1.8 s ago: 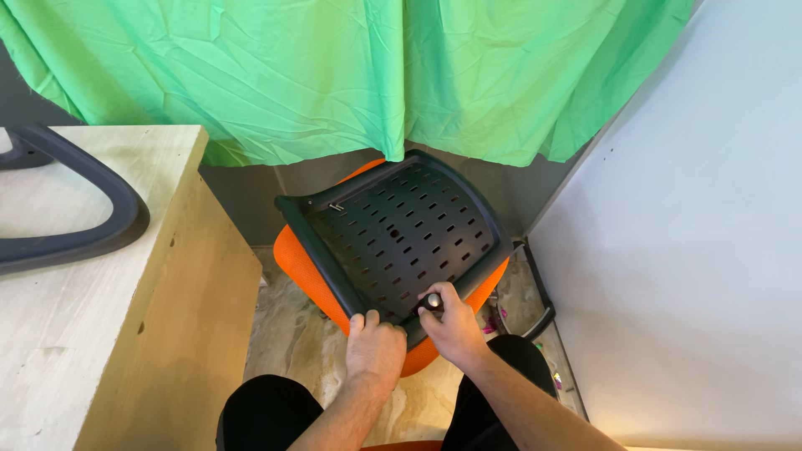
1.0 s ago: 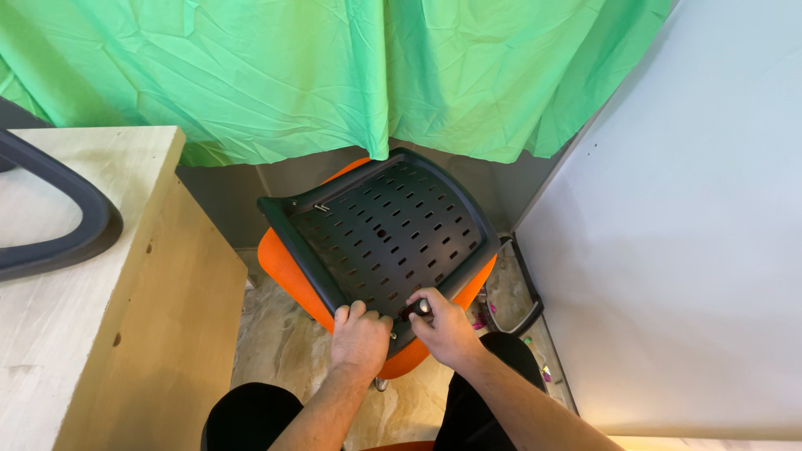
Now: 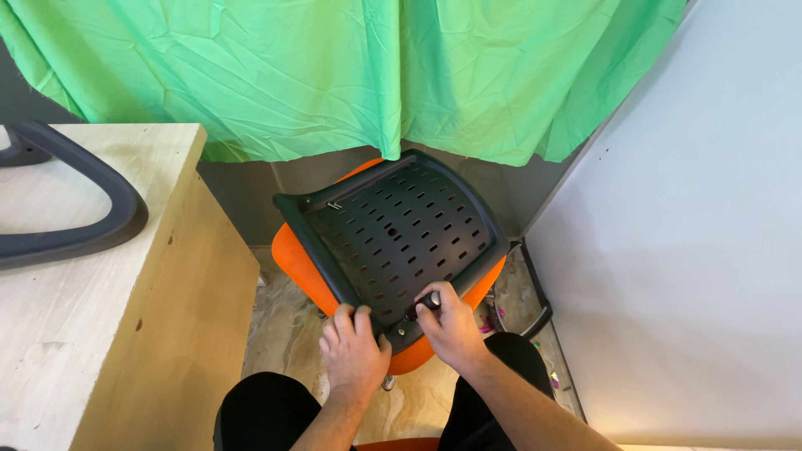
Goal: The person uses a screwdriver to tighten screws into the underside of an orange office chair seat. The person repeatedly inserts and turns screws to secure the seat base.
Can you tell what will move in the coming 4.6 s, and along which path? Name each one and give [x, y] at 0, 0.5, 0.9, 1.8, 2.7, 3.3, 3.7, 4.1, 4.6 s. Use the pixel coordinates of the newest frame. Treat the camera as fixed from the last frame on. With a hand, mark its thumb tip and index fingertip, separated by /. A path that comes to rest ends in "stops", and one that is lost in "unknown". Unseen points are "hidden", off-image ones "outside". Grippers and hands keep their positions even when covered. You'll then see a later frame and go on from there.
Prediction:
left hand: [382, 342]/[364, 310] [373, 335]/[356, 336] [375, 339]/[359, 339] [381, 334]/[369, 340] [381, 338]/[359, 335] [380, 337]/[364, 335] [380, 335]/[362, 335] [383, 335]/[345, 319] [390, 341]/[388, 332]

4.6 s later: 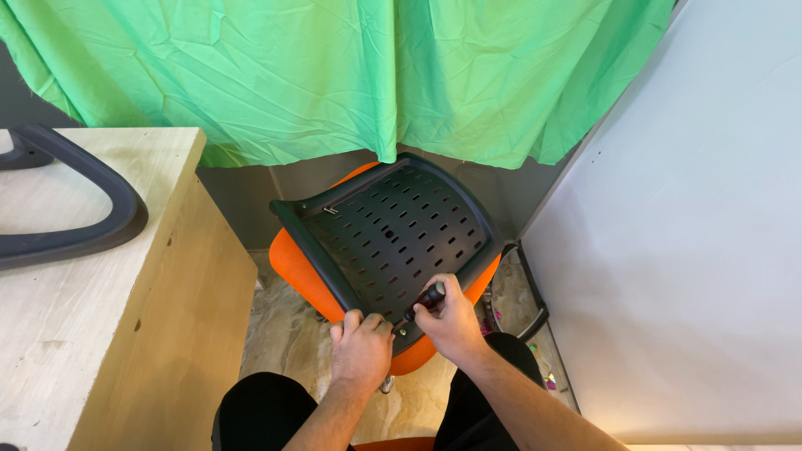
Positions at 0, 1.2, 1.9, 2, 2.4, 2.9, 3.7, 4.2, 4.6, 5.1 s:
screwdriver with dark red and black handle: [422, 303] [426, 304] [413, 304] [410, 302] [399, 304] [404, 303] [408, 306] [398, 308] stops
left hand: [391, 339]/[390, 330] [387, 340]/[380, 339] [389, 341]/[378, 337] [390, 338]/[385, 329] [394, 336]/[387, 331] [403, 338]/[393, 334] [412, 321]/[415, 305] [408, 323]/[394, 316] [407, 318]/[404, 309] [409, 319]/[410, 304]
right hand: [416, 308]/[428, 289] [422, 306]/[434, 290] [403, 317]/[411, 290] [402, 317]/[411, 281] [399, 315]/[392, 284] [401, 309]/[391, 280] [413, 306]/[403, 282] [412, 303]/[393, 282] [406, 307]/[395, 282] [403, 306]/[399, 283]

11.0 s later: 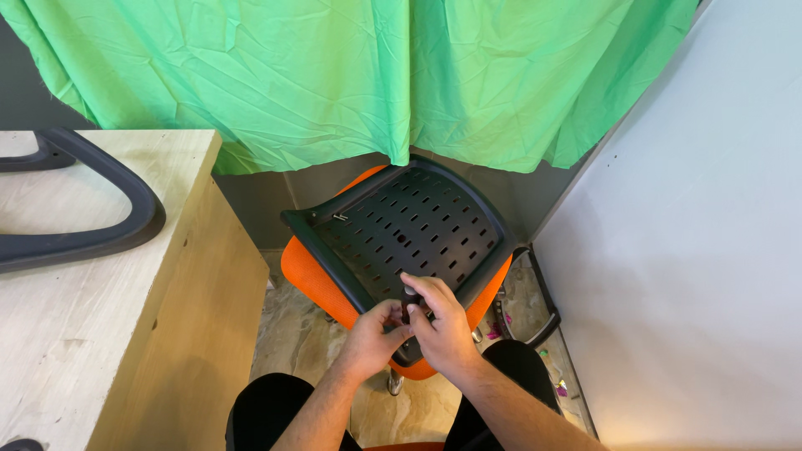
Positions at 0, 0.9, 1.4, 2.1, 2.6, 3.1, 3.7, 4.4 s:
right hand: [413, 309]/[404, 278] [414, 302]/[403, 275] [416, 299]/[409, 279] [424, 292]/[410, 275] stops

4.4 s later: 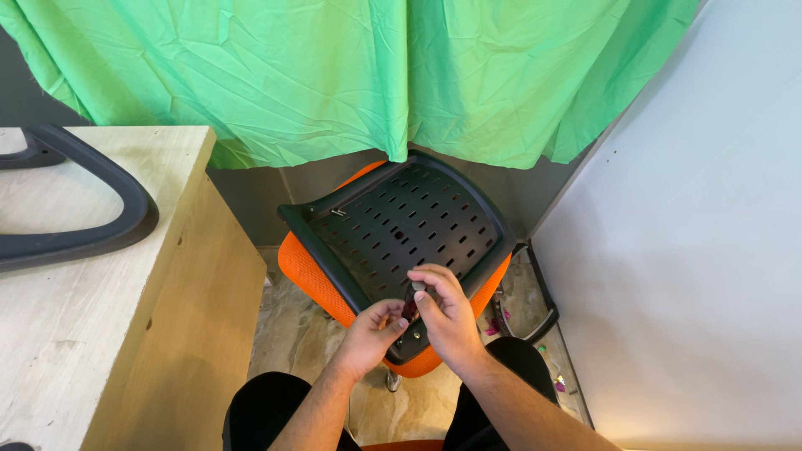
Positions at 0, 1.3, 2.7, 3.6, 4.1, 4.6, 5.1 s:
left hand: [407, 320]/[410, 310] [405, 347]/[396, 339] [402, 345]/[397, 333] [403, 346]/[400, 326] [401, 344]/[397, 336] [405, 346]/[394, 334] [401, 349]/[400, 339]

